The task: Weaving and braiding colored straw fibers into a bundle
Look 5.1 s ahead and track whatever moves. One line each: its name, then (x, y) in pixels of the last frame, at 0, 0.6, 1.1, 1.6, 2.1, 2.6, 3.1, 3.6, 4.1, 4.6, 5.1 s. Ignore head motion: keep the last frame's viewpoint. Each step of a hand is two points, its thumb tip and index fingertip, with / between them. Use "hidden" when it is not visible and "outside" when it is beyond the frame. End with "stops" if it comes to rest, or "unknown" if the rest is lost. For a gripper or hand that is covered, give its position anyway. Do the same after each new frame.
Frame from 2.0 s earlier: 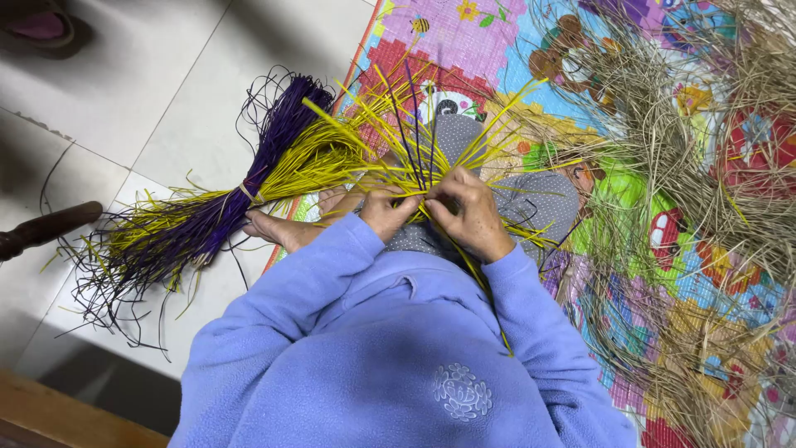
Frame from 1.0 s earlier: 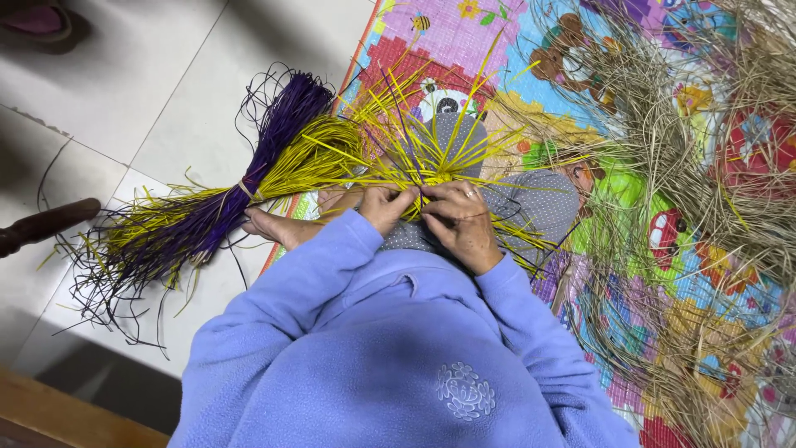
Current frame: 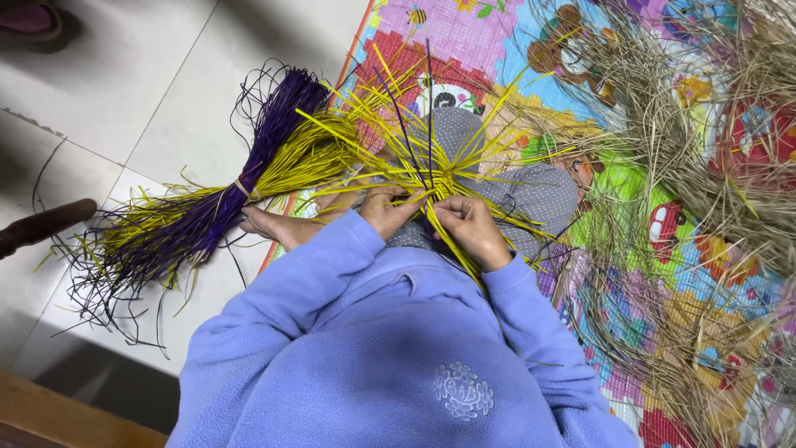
right hand: (437, 215)/(431, 212) (427, 217)/(428, 211) (433, 214)/(430, 209) (442, 188)/(439, 184) (457, 183)/(448, 178) (436, 192)/(427, 187) (443, 188)/(440, 182) (428, 226)/(428, 221) (443, 221)/(450, 219) (441, 205)/(439, 201) (455, 188)/(449, 177)

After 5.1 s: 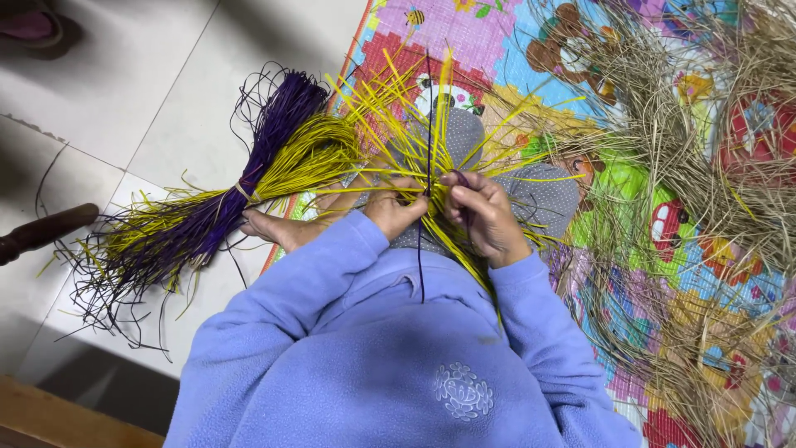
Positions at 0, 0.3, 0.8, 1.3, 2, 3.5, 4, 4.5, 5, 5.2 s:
right hand: (452, 189)/(445, 178) (435, 208)/(431, 198) (436, 208)/(438, 200) (429, 221)/(434, 221) (436, 225)/(444, 224) (444, 194)/(443, 197) (434, 187)/(443, 184) (776, 201)/(726, 219) (429, 191)/(429, 188) (419, 198)/(420, 186)

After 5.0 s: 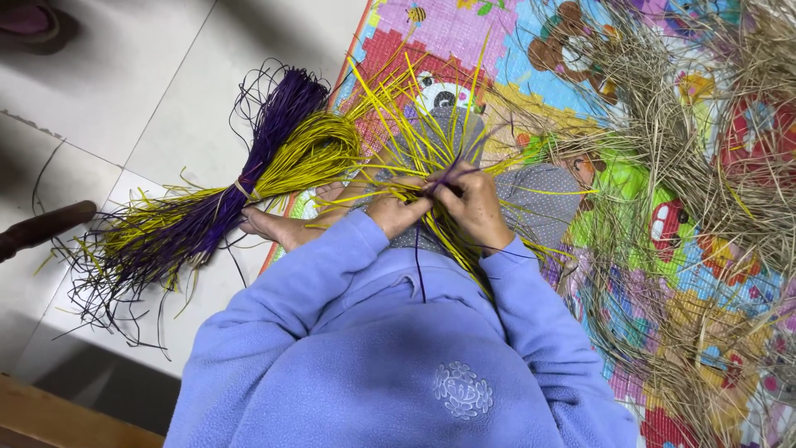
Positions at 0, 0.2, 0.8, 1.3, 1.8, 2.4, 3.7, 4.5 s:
right hand: (430, 188)/(431, 185) (420, 195)/(421, 183) (493, 184)/(484, 195) (405, 217)/(399, 215) (380, 252)/(367, 246) (435, 213)/(436, 198) (432, 196)/(431, 191) (432, 203)/(429, 199)

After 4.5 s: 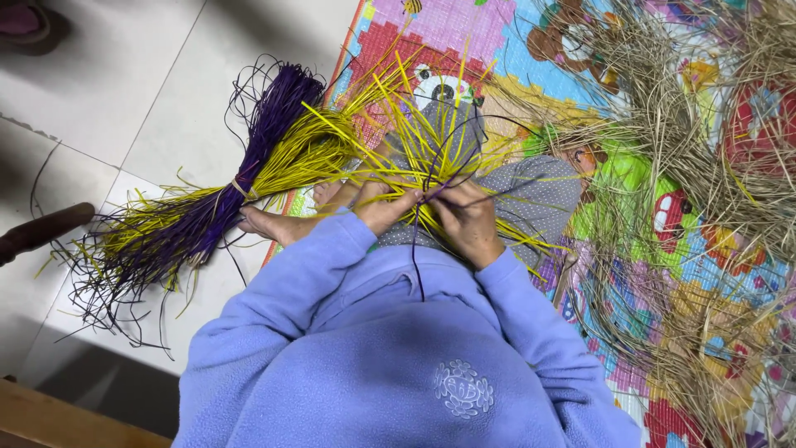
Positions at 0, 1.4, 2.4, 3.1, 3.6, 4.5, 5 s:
right hand: (431, 199)/(427, 195) (425, 214)/(423, 212) (432, 191)/(435, 183) (434, 196)/(431, 196) (429, 215)/(432, 214) (433, 218)/(444, 218) (447, 188)/(443, 186)

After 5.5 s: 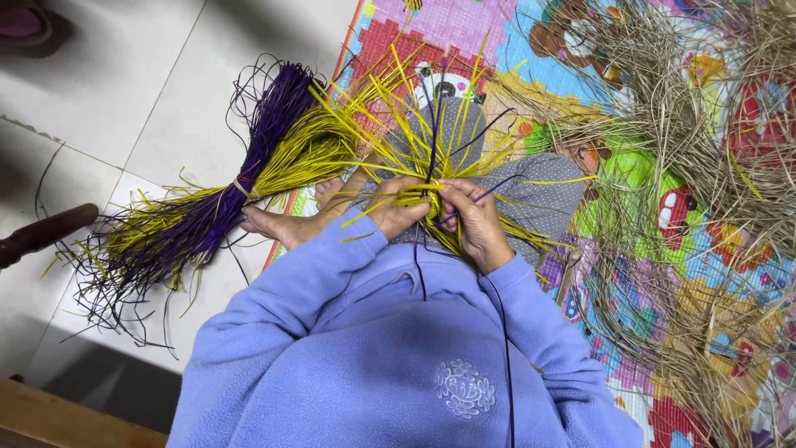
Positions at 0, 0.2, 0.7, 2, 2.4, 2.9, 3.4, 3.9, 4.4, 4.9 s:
left hand: (429, 207)/(426, 195) (423, 198)/(422, 202) (427, 192)/(420, 192) (432, 198)/(427, 190) (432, 197)/(429, 187) (427, 193)/(418, 197) (428, 202)/(424, 200) (420, 192)/(422, 192) (394, 277)/(375, 297) (417, 181)/(407, 178)
right hand: (443, 188)/(439, 182) (443, 188)/(438, 182) (452, 200)/(447, 198) (431, 207)/(434, 193) (437, 202)/(436, 194) (498, 170)/(472, 186) (371, 234)/(381, 228) (389, 236)/(393, 199) (416, 223)/(424, 200) (417, 225)/(418, 207)

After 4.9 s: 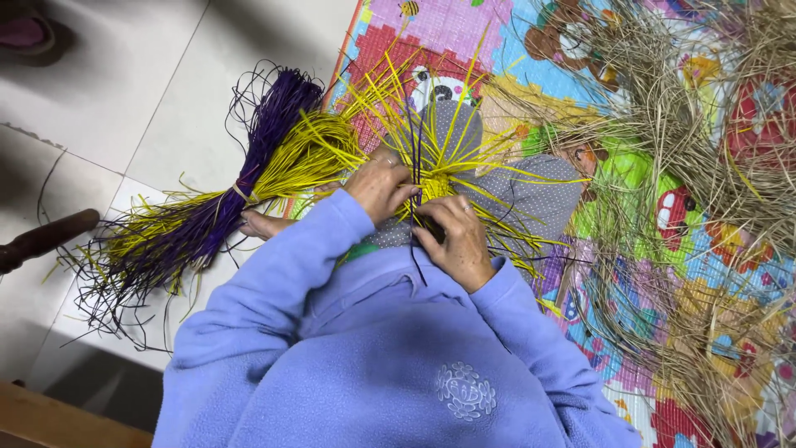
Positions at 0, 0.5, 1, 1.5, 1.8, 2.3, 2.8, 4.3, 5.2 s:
left hand: (414, 187)/(405, 184) (401, 184)/(404, 190) (397, 182)/(407, 191) (407, 207)/(411, 208) (407, 212)/(412, 210) (416, 209)/(420, 208) (408, 201)/(406, 205) (414, 200)/(411, 202) (414, 204)/(415, 203)
right hand: (415, 231)/(416, 213) (420, 226)/(426, 213) (423, 227)/(428, 223) (423, 224)/(436, 214) (425, 232)/(434, 224) (426, 215)/(431, 216) (647, 162)/(575, 189) (419, 189)/(421, 183) (429, 194)/(427, 189)

